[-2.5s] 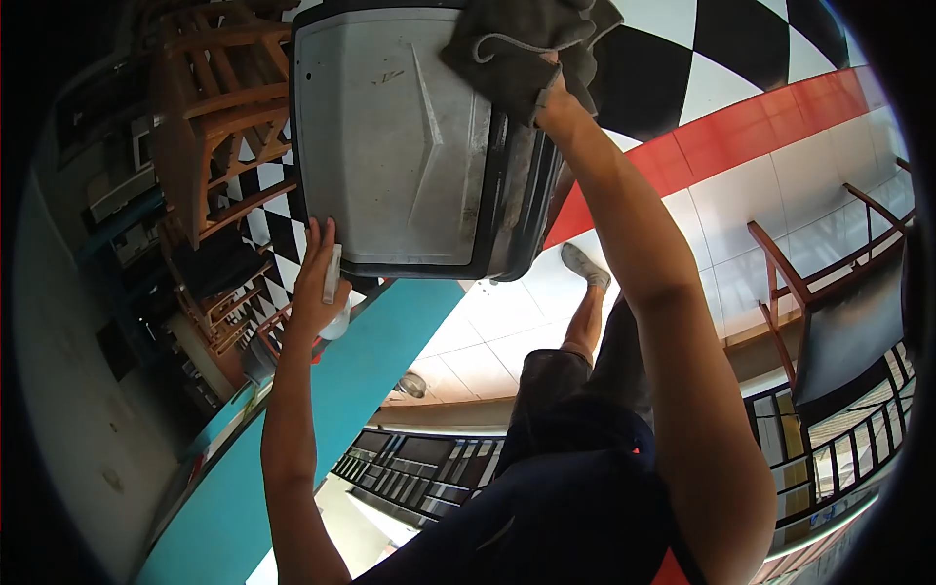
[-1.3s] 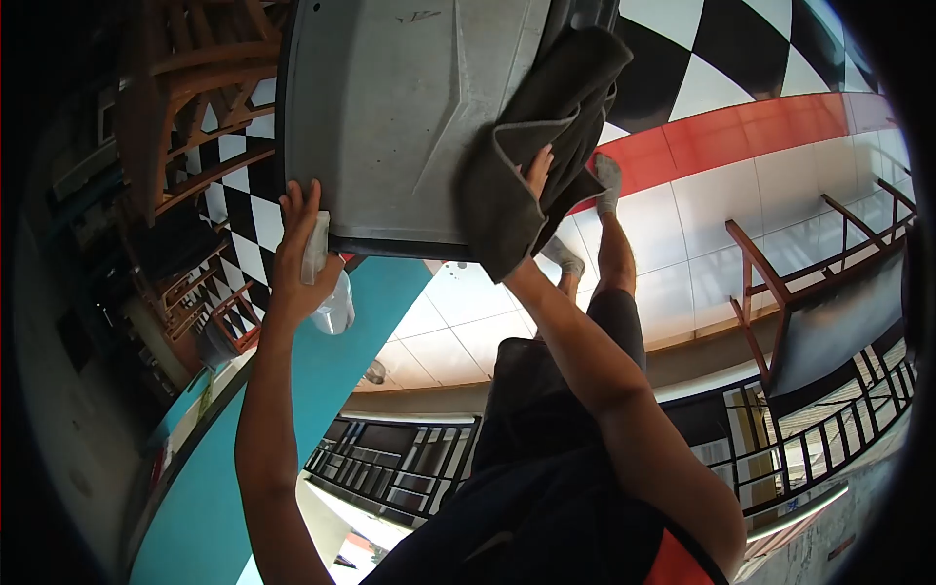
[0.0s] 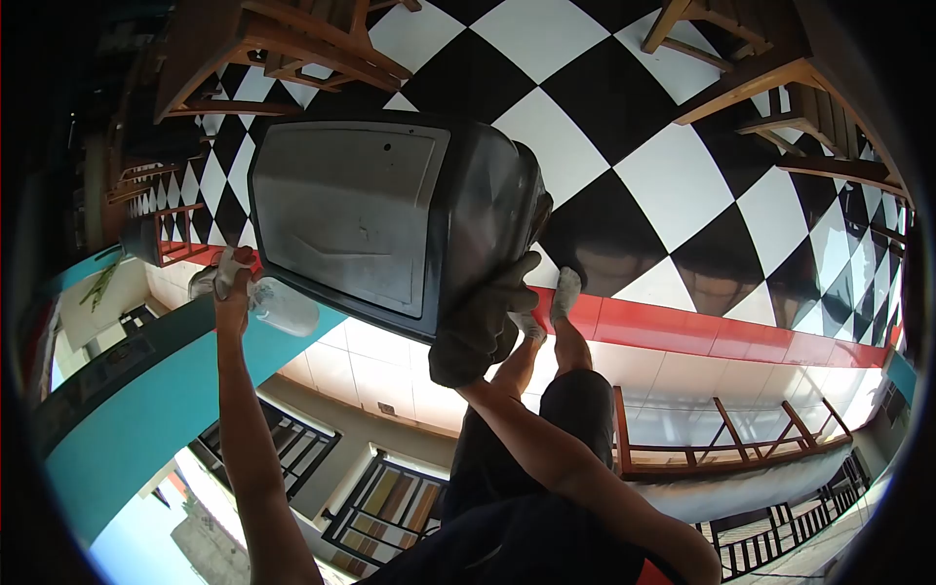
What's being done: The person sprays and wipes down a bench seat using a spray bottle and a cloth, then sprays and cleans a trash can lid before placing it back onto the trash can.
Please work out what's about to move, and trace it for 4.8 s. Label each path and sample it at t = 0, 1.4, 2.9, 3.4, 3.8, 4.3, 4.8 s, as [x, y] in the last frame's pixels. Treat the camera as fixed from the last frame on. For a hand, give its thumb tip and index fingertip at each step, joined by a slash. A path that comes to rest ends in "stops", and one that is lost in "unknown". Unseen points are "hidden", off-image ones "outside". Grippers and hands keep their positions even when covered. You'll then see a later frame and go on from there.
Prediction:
clear spray bottle: [266, 298] [455, 404] [373, 400] [375, 388] [376, 377] stops
dark gray cloth: [483, 322] [634, 307] [451, 369] [472, 244] [438, 172] [475, 176] [448, 307]
left hand: [246, 269]/[243, 252] [453, 387]/[453, 391] [376, 391]/[352, 366] [384, 381]/[348, 357] [389, 367]/[345, 347] [389, 376]/[350, 353] [390, 365]/[352, 349]
right hand: [435, 331]/[440, 313] [625, 322]/[621, 285] [402, 381]/[414, 353] [448, 237]/[448, 211] [418, 163]/[411, 141] [432, 193]/[433, 168] [424, 306]/[426, 287]

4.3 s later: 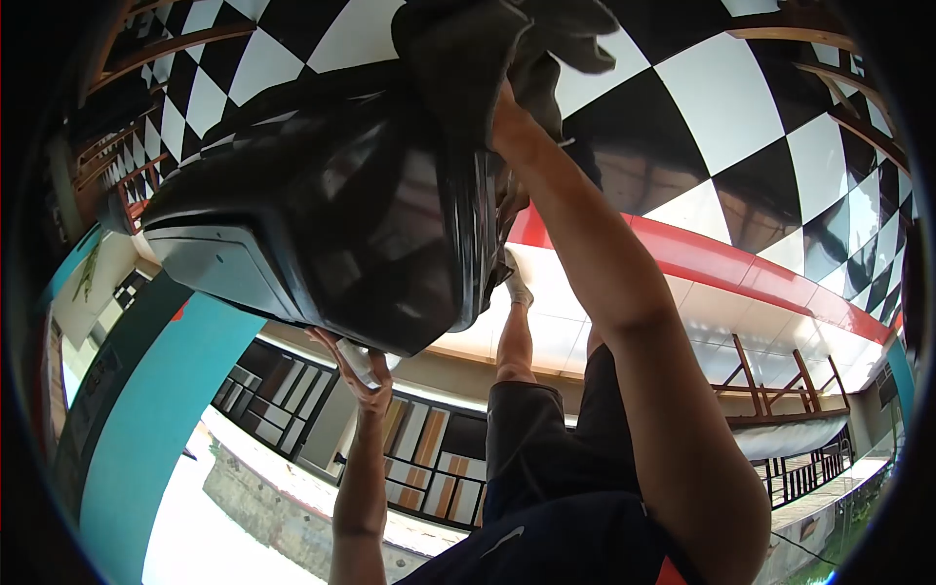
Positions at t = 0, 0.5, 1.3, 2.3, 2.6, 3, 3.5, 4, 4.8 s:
clear spray bottle: [366, 364] [371, 360] [374, 406] [398, 419] [376, 412] [381, 430] [447, 449] [362, 366] [335, 347]
dark gray cloth: [490, 58] [454, 267] [461, 320] [380, 331] [338, 315] [337, 307] [308, 67] outside outside
black trash can lid with gray flap: [300, 234] [300, 234] [300, 234] [300, 234] [300, 234] [288, 229] [283, 134] [194, 160] [194, 160]
gray trash can with black liner: [505, 215] [505, 215] hidden hidden hidden hidden [401, 246] [286, 106] [286, 106]
left hand: [380, 355]/[324, 332] [379, 341]/[323, 333] [378, 400]/[348, 381] [401, 412]/[378, 395] [377, 406]/[353, 389] [379, 422]/[349, 404] [427, 438]/[402, 422] [330, 345]/[308, 326] [302, 331]/[294, 323]
right hand: [418, 88]/[417, 50] [417, 267]/[418, 239] [438, 306]/[429, 305] [370, 330]/[361, 303] [313, 306]/[290, 270] [320, 321]/[352, 271] [265, 46]/outside unknown

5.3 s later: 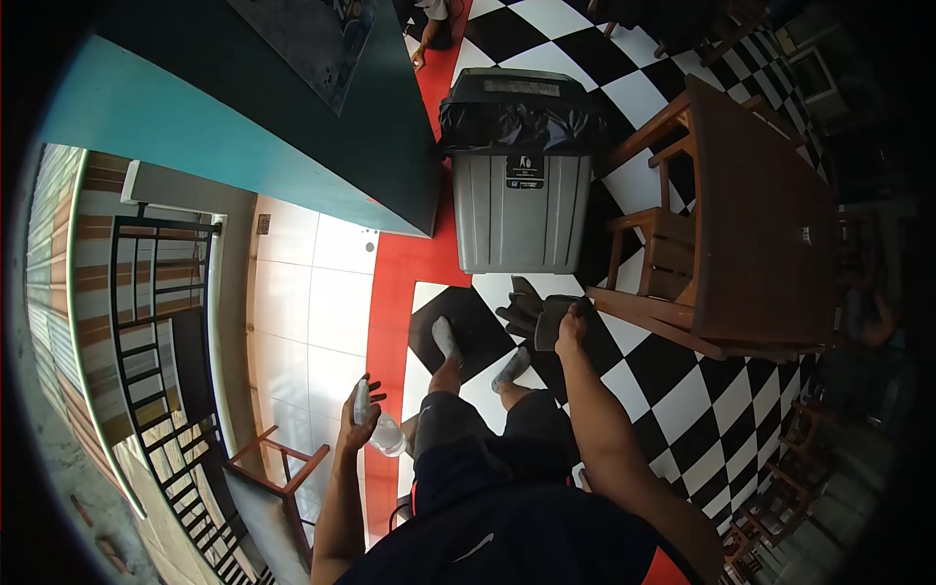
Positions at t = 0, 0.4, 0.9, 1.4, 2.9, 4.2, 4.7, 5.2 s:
clear spray bottle: [380, 426] [412, 313] [487, 118] [736, 62] hidden [770, 142] stops
dark gray cloth: [538, 316] [591, 217] [720, 86] [778, 106] hidden [769, 201] stops
black trash can lid with gray flap: [516, 91] [516, 91] [516, 91] [516, 91] [516, 91] outside outside outside
gray trash can with black liner: [521, 193] [521, 193] [521, 193] [521, 193] [521, 193] [512, 116] [532, 118] [621, 114]
left hand: [375, 405]/[367, 372] [416, 287]/[409, 254] [507, 81]/[499, 68] [764, 70]/[769, 61] outside/[543, 2] [604, 98]/[599, 104] [590, 115]/[597, 130] outside
right hand: [575, 302]/[571, 311] [623, 183]/[620, 201] [773, 79]/[765, 87] [801, 86]/[795, 103] outside outside outside outside

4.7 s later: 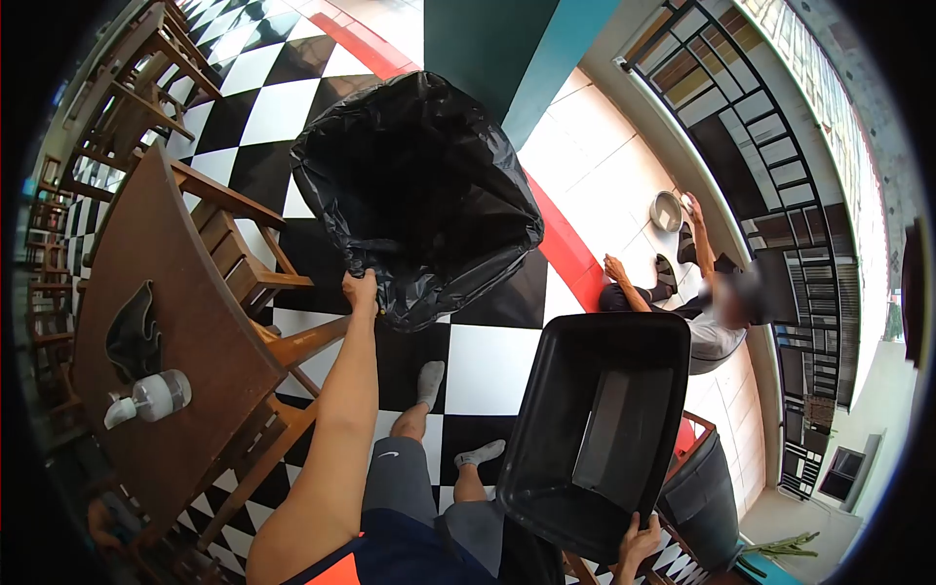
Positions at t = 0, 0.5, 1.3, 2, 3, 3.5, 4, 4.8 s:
clear spray bottle: [152, 398] [152, 398] [152, 398] [152, 398] [152, 398] [155, 396] [147, 369] [214, 129]
dark gray cloth: [135, 333] [135, 333] [135, 333] [135, 333] [135, 333] [118, 359] [377, 386] [449, 76]
black trash can lid with gray flap: [600, 431] [613, 457] [474, 219] [401, 146] [391, 93] stops
gray trash can with black liner: [417, 202] [310, 216] stops
left hand: [372, 266]/[355, 265] [645, 509]/[645, 474] [348, 330]/[352, 325] [343, 240]/[349, 243] [219, 426]/[220, 413] [127, 389]/[121, 396] [127, 351]/[125, 325] [229, 90]/[240, 77]
right hand: [638, 515]/[643, 521] [615, 546]/[630, 542] [623, 307]/[611, 289] [527, 187]/[518, 183] [291, 327]/[280, 310] [123, 328]/[131, 324] [419, 369]/[408, 359] [428, 64]/[481, 55]

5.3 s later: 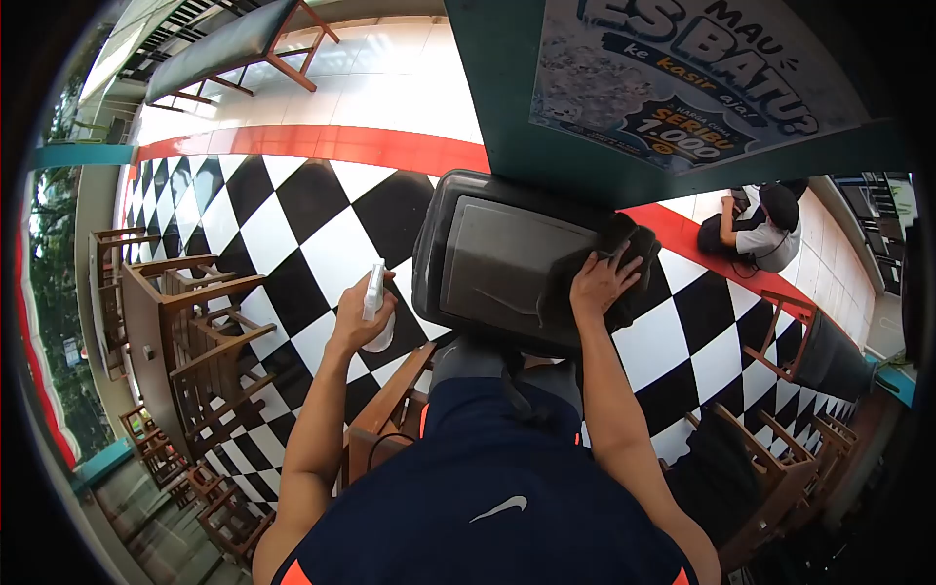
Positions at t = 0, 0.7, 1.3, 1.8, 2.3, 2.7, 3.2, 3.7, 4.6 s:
clear spray bottle: [376, 314] [290, 238] [335, 224] [400, 248] [400, 246] [398, 236] [405, 230] [414, 233] [418, 254]
dark gray cloth: [600, 275] [560, 242] [628, 292] [567, 361] [628, 299] [519, 368] [460, 332] [433, 324] [499, 357]
left hand: [390, 300]/[391, 279] [305, 226]/[315, 218] [349, 228]/[374, 201] [417, 259]/[449, 223] [419, 263]/[441, 221] [411, 249]/[444, 219] [415, 250]/[450, 223] [413, 246]/[455, 229] [423, 264]/[463, 244]
right hand: [593, 256]/[613, 240] [549, 230]/[562, 220] [633, 282]/[647, 284] [544, 351]/[556, 360] [639, 288]/[631, 271] [519, 344]/[534, 352] [459, 308]/[473, 313] [426, 299]/[441, 313] [507, 342]/[519, 347]

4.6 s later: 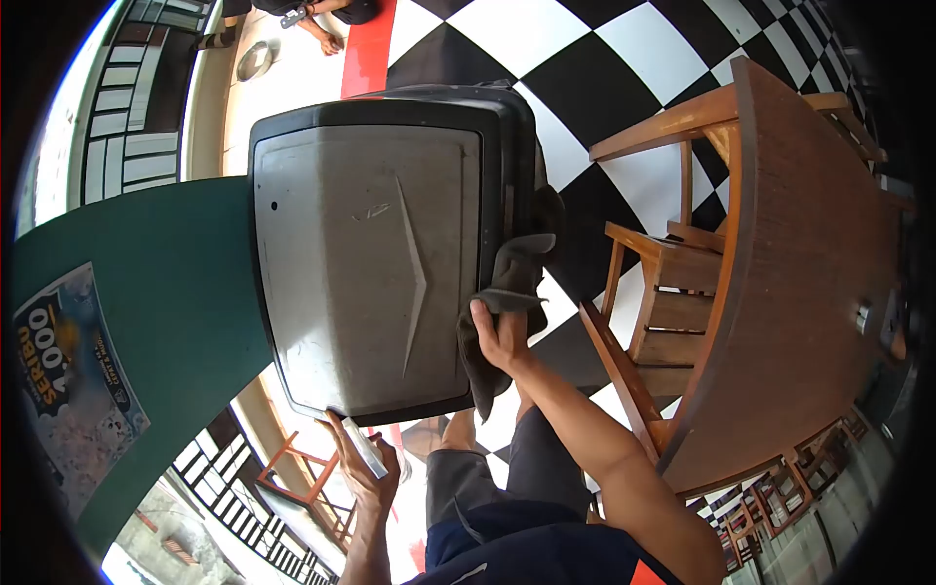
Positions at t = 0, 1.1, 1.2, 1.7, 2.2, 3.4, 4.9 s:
clear spray bottle: [366, 449] [376, 507] [375, 509] [372, 505] [378, 502] [389, 418] [288, 431]
dark gray cloth: [505, 310] [290, 345] [322, 360] [268, 381] [368, 383] [486, 393] [397, 406]
left hand: [372, 446]/[325, 412] [385, 509]/[355, 486] [382, 509]/[357, 489] [373, 501]/[357, 485] [382, 496]/[371, 477] [405, 425]/[387, 408] [283, 422]/[292, 399]
right hand: [475, 304]/[489, 271] [308, 371]/[303, 347] [331, 375]/[320, 352] [298, 401]/[274, 384] [398, 377]/[381, 368] [476, 389]/[474, 385] [421, 390]/[436, 371]

